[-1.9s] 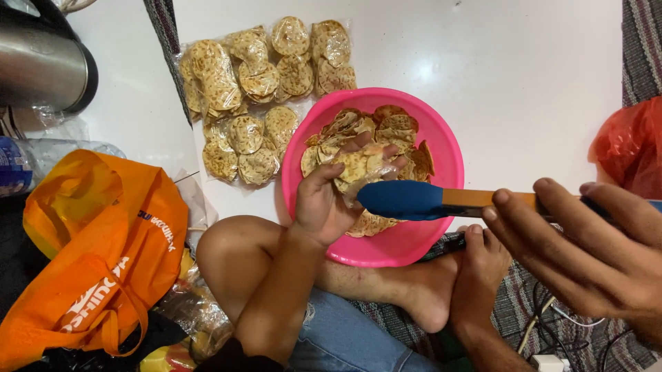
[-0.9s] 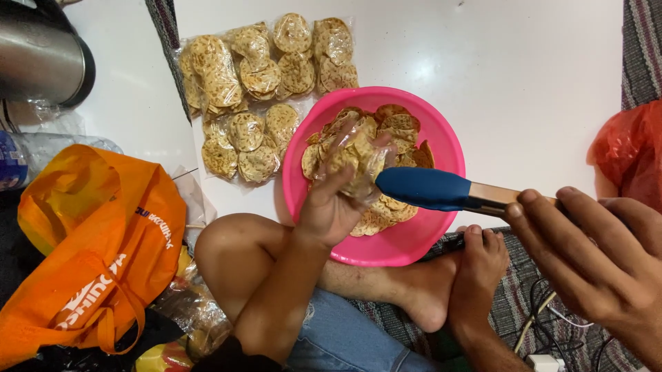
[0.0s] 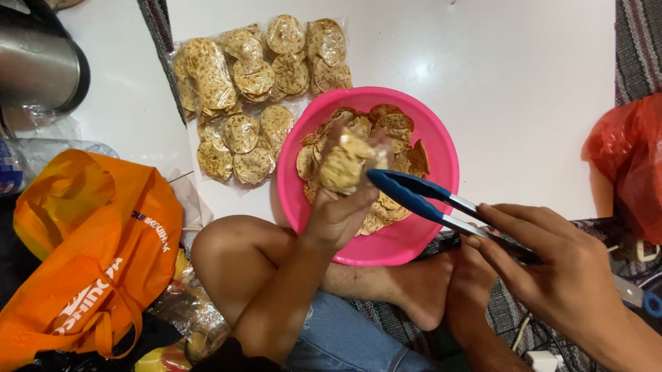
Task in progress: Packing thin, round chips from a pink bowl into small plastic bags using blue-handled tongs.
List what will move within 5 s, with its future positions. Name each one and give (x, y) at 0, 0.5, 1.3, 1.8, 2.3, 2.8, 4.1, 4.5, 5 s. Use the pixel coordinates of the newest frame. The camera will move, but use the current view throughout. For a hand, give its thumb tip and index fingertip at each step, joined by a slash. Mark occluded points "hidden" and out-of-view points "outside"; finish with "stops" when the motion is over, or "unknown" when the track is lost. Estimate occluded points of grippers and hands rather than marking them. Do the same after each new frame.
blue-tipped metal tongs: (496, 229) (540, 208) (532, 154) (491, 250) (457, 247) (442, 255) (441, 263) (439, 260) (487, 164)
small clear plastic bag of chips: (348, 163) (328, 161) (314, 156) (314, 154) (316, 153) (322, 157) (338, 161) (342, 160) (394, 186)
thin round chip: hidden hidden hidden (369, 165) (356, 161) (346, 167) (339, 160) hidden hidden
left hand: (375, 199)/(339, 118) (322, 182)/(321, 113) (286, 151)/(290, 112) (285, 150)/(285, 115) (300, 149)/(292, 115) (331, 169)/(304, 118) (346, 167)/(329, 122) (349, 168)/(328, 113) (370, 168)/(410, 159)
right hand: (482, 252)/(487, 214) (471, 228)/(459, 234) (464, 244)/(465, 234) (497, 245)/(478, 240) (460, 253)/(449, 237) (448, 252)/(433, 254) (443, 264)/(428, 254) (445, 265)/(434, 251) (441, 197)/(427, 173)

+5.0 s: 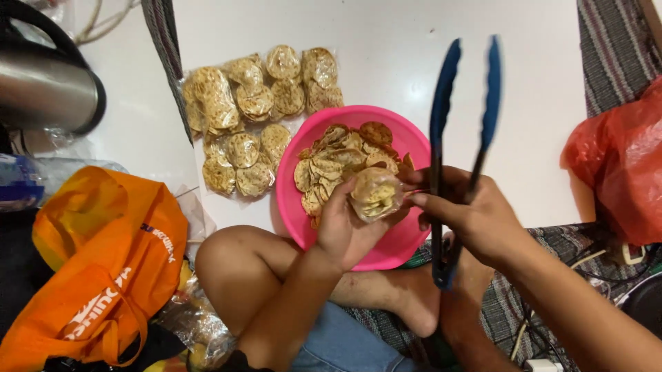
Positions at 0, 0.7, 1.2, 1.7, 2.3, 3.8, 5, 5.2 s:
blue-tipped metal tongs: (457, 170) (434, 163) (444, 176) (421, 177) (425, 177) (426, 180) (435, 190) (439, 181)
small clear plastic bag of chips: (375, 194) (371, 181) (381, 191) (382, 201) (386, 204) (393, 204) stops
left hand: (353, 179)/(389, 169) (348, 184)/(340, 172) (371, 199)/(362, 193) (381, 208)/(371, 222) (381, 204)/(384, 194) (382, 207)/(385, 206) (391, 210)/(384, 210) (372, 210)/(371, 220)
right hand: (417, 203)/(405, 183) (385, 185)/(399, 166) (408, 196)/(416, 166) (394, 206)/(400, 185) (396, 200)/(409, 182) (399, 209)/(403, 199) (397, 214)/(409, 202) (413, 204)/(420, 201)

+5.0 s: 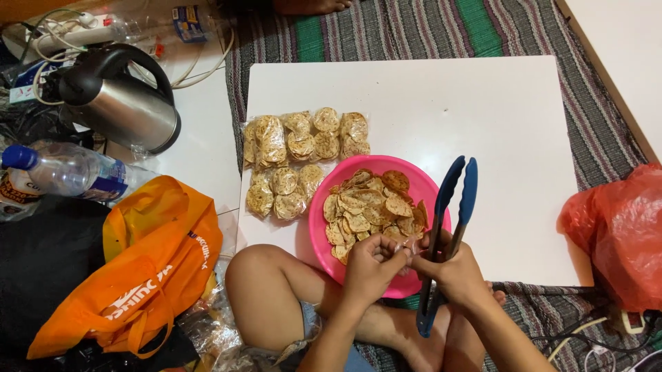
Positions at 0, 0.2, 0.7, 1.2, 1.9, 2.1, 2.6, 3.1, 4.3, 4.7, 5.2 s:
blue-tipped metal tongs: (445, 244) (449, 237) (448, 250) (468, 259) (507, 297) (485, 293) (475, 292) (483, 287) (454, 317) (435, 312) (431, 306)
small clear plastic bag of chips: (408, 251) (408, 254) (412, 246) (402, 246) (322, 169) (333, 182) (339, 190) (343, 195) (361, 199) (364, 196) (362, 192)
thin round chip: hidden hidden hidden hidden hidden hidden hidden (379, 249) (384, 231) (372, 223) (370, 217)
left hand: (406, 256)/(400, 255) (390, 254)/(388, 260) (410, 262)/(404, 243) (381, 228)/(408, 240) (275, 163)/(302, 139) (287, 177)/(313, 152) (295, 186)/(317, 161) (301, 190)/(324, 164) (358, 221)/(358, 185) (367, 231)/(367, 188) (366, 235)/(366, 184)
right hand: (411, 261)/(422, 251) (426, 255)/(431, 253) (435, 257)/(440, 248) (438, 261)/(437, 255) (466, 304)/(494, 278) (447, 299)/(451, 247) (444, 302)/(436, 242) (452, 289)/(452, 252) (453, 318)/(443, 299) (436, 308)/(426, 294) (429, 308)/(417, 300)

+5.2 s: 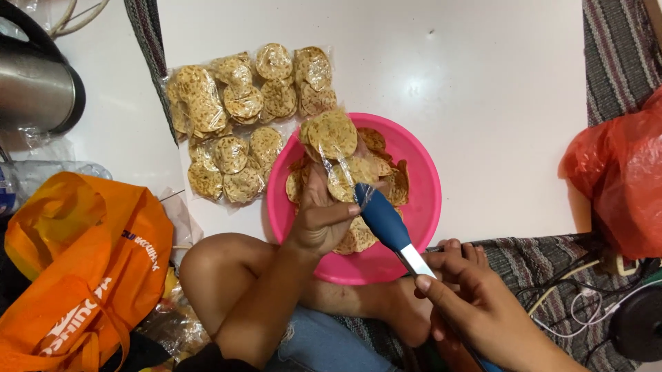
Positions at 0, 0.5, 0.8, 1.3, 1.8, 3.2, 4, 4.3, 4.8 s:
blue-tipped metal tongs: (429, 281) (423, 283) (425, 287) (514, 273) (501, 224) (478, 222) (498, 240) (480, 239) (475, 226)
small clear plastic bag of chips: (338, 154) (334, 166) (331, 167) (250, 136) (269, 138) (280, 141) (286, 139) stops
thin round chip: (351, 179) (347, 190) (344, 189) (271, 155) (286, 156) (295, 160) (302, 158) stops
left hand: (348, 211)/(341, 142) (293, 166)/(333, 134) (287, 164)/(334, 136) (193, 154)/(237, 103) (220, 153)/(257, 103) (234, 154)/(272, 106) (246, 150)/(284, 103) stops
right hand: (428, 287)/(412, 272) (422, 292)/(409, 278) (425, 297)/(412, 281) (481, 295)/(496, 250) (452, 225)/(440, 181) (427, 202)/(417, 158) (455, 246)/(449, 191) (431, 245)/(405, 199) (431, 214)/(400, 186)

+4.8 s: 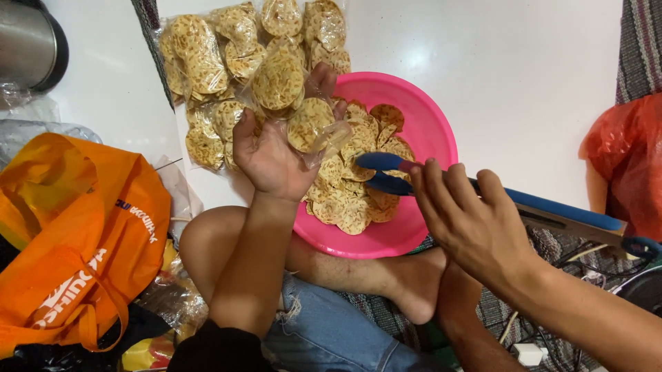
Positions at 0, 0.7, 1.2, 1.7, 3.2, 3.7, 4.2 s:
blue-tipped metal tongs: (496, 205) (521, 213) (513, 230) (498, 217) (509, 202) (474, 178) (485, 253)
left hand: (249, 113)/(288, 61) (247, 114)/(287, 62) (252, 111)/(289, 61) (244, 115)/(278, 62) (249, 113)/(279, 62) (249, 114)/(283, 63) (263, 118)/(294, 68)
right hand: (448, 190)/(417, 159) (499, 232)/(466, 188) (464, 242)/(485, 216) (478, 180)/(457, 210) (464, 172)/(462, 149) (429, 153)/(407, 126) (479, 257)/(457, 235)

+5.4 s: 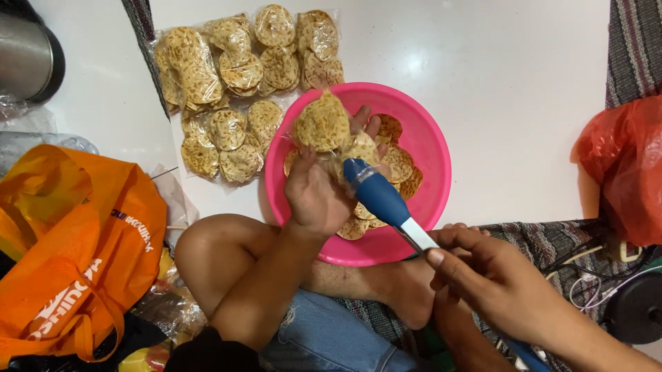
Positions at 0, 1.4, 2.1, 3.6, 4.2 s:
blue-tipped metal tongs: (440, 258) (437, 271) (434, 280) (492, 209) (484, 212)
small clear plastic bag of chips: (334, 139) (326, 135) (322, 138) (276, 113) (280, 114)
thin round chip: (357, 157) (345, 153) (337, 158) (295, 130) (298, 131)
left hand: (313, 152)/(346, 107) (297, 142)/(333, 105) (301, 135)/(321, 97) (250, 133)/(263, 80) (254, 133)/(269, 81)
right hand: (438, 259)/(424, 260) (444, 281)/(428, 272) (438, 289)/(418, 269) (446, 185)/(439, 163) (444, 192)/(431, 174)

